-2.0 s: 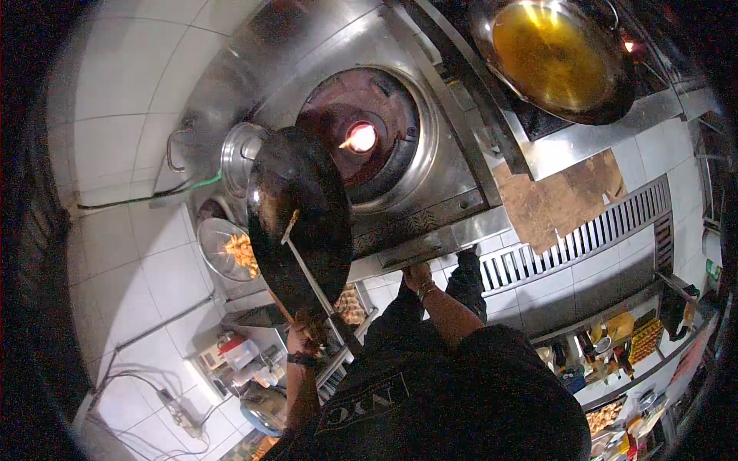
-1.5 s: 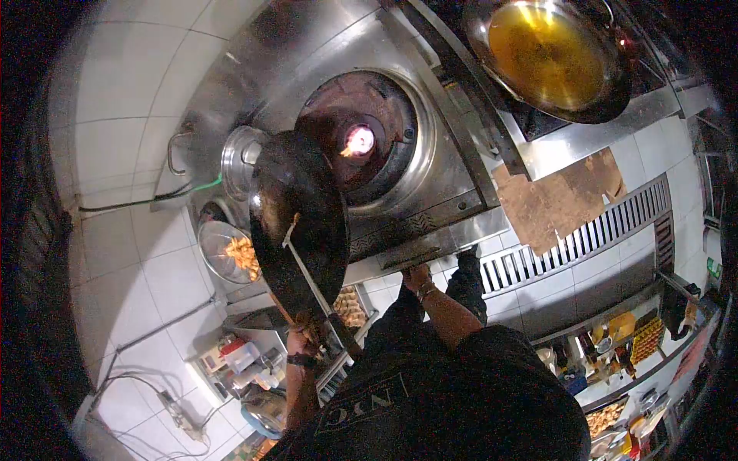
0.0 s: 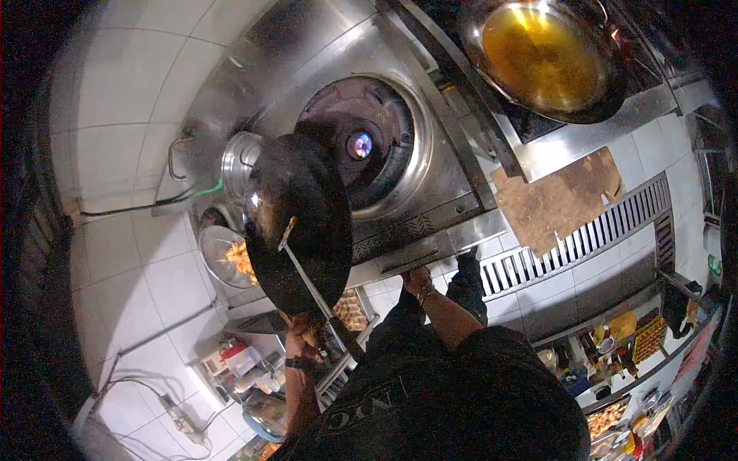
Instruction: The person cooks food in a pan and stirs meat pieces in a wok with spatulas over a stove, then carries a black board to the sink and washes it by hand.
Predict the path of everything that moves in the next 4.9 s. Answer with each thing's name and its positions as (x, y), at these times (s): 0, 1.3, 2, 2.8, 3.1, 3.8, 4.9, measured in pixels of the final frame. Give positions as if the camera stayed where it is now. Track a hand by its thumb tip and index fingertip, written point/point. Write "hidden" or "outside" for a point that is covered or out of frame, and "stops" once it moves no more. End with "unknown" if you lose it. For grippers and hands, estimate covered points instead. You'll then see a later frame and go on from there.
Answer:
large black wok: (299, 228) (299, 228) (298, 225) (304, 197) (303, 187) (244, 224) (318, 193)
long metal spatula: (314, 289) (314, 290) (313, 287) (298, 252) (361, 214) (338, 304) (546, 440)
folded brown cloth: (308, 327) (307, 328) (301, 326) (315, 291) (329, 268) (287, 310) (340, 284)
left hand: (305, 324)/(306, 315) (305, 324)/(305, 319) (299, 323)/(301, 315) (306, 262)/(315, 254) (326, 236)/(325, 231) (317, 263)/(311, 257) (339, 238)/(339, 230)
right hand: (401, 267)/(404, 259) (401, 274)/(403, 263) (401, 310)/(399, 302) (378, 319)/(380, 317) (415, 333)/(426, 328) (370, 387)/(382, 395) (489, 454)/(480, 459)

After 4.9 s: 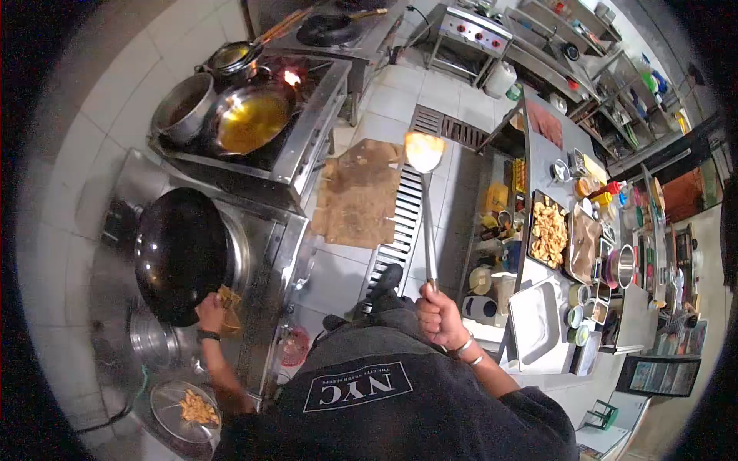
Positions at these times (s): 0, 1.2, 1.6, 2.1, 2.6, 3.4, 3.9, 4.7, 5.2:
large black wok: (182, 256) (262, 149) stops
long metal spatula: (428, 225) (506, 101) (494, 53) (498, 42) (520, 36) (550, 35) (566, 48) (558, 39) (529, 58)
folded brown cloth: (228, 307) (287, 202) hidden hidden hidden hidden hidden hidden hidden
left hand: (217, 296)/(216, 296) (383, 152)/(378, 153) (457, 77)/(455, 79) (472, 55)/(473, 59) (412, 64)/(406, 67) (466, 39)/(464, 42) (484, 54)/(480, 55) (510, 62)/(507, 63) (531, 73)/(527, 77)
right hand: (428, 287)/(433, 299) (502, 147)/(509, 148) (487, 86)/(492, 90) (489, 62)/(492, 66) (515, 50)/(513, 53) (537, 41)/(537, 43) (558, 53)/(558, 56) (561, 46)/(559, 47) (533, 69)/(534, 69)

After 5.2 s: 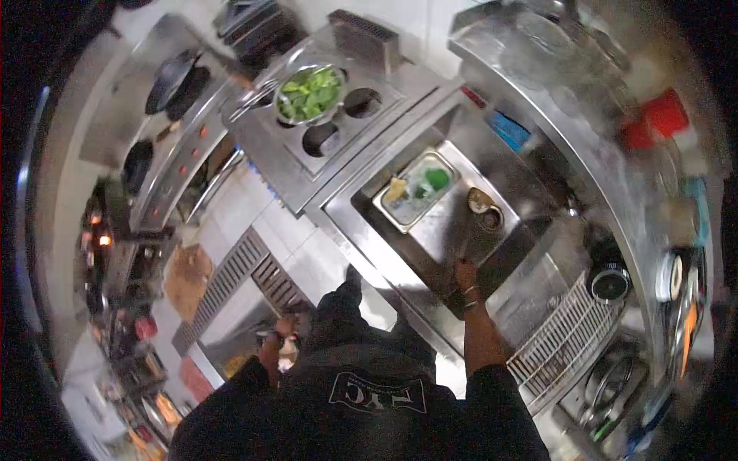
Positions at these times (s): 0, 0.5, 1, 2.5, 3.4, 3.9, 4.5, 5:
black cutting board: hidden hidden hidden (355, 221) (323, 243) (256, 287) (264, 258) (307, 228)
left hand: (300, 318)/(298, 315) (337, 356)/(335, 369) (325, 300)/(321, 300) (371, 215)/(370, 211) (321, 256)/(316, 256) (246, 293)/(244, 303) (189, 262)/(198, 273) (215, 241)/(228, 248)
right hand: (456, 262)/(461, 262) (425, 243)/(434, 236) (314, 237)/(318, 208) (329, 227)/(335, 204) (318, 233)/(325, 208) (358, 212)/(380, 194) (585, 224)/(592, 227) (531, 209)/(538, 205)

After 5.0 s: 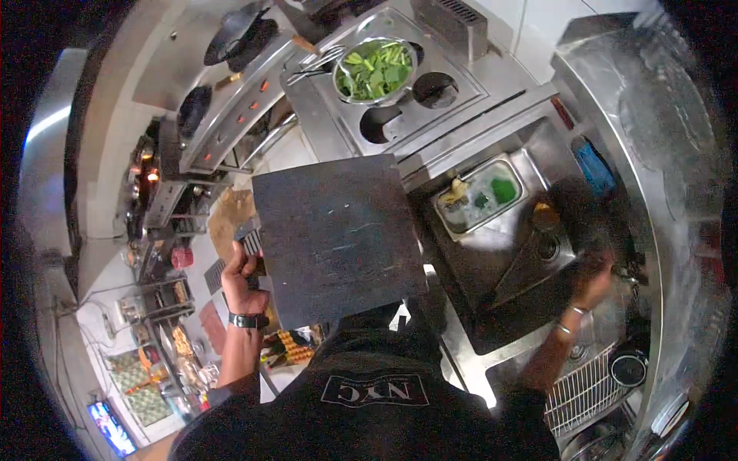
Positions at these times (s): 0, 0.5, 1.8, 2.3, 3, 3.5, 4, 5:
black cutting board: (337, 240) (361, 242) (561, 319) (547, 311) (558, 305) (546, 307) (541, 281) (551, 273)
yellow sponge: (454, 191) (459, 197) (561, 253) (576, 243) (561, 235) (578, 225) (520, 259) (556, 234)
left hand: (235, 240)/(248, 249) (265, 243)/(284, 267) (569, 269)/(544, 279) (571, 227)/(558, 261) (562, 284)/(534, 293) (553, 272)/(525, 287) (540, 234)/(522, 252) (541, 229)/(535, 240)
right hand: (588, 260)/(596, 258) (458, 190)/(460, 184) (558, 245)/(567, 240) (570, 256)/(584, 247) (555, 241)/(559, 235) (575, 231)/(584, 215) (514, 252)/(530, 249) (557, 229)/(553, 227)

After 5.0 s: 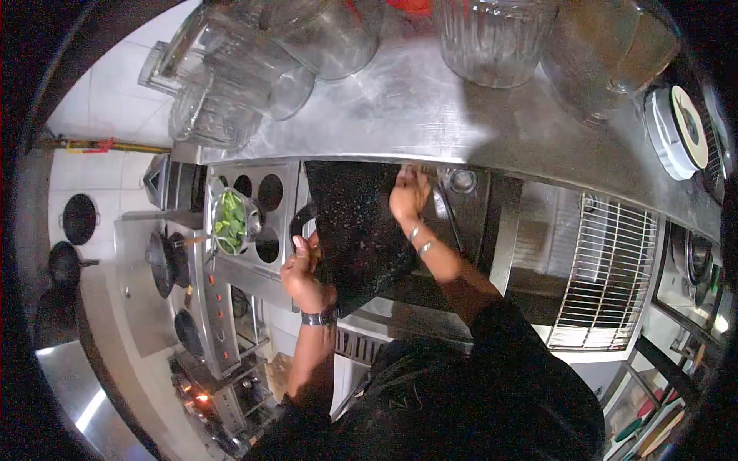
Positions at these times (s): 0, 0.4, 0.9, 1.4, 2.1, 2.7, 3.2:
black cutting board: (357, 233) (358, 227) (357, 225) (351, 245) (300, 266) (383, 225) (424, 218)
yellow sponge: (415, 177) (396, 236) (392, 221) (355, 251) hidden hidden hidden
left hand: (293, 234)/(316, 234) (302, 222)/(322, 222) (312, 225)/(327, 229) (300, 256)/(319, 256) (239, 289)/(263, 286) (337, 207)/(352, 216) (386, 173)/(394, 184)
right hand: (400, 179)/(406, 177) (384, 248)/(390, 228) (371, 229)/(382, 207) (347, 256)/(353, 230) (353, 213)/(351, 221) (418, 169)/(415, 159) (459, 150)/(430, 147)

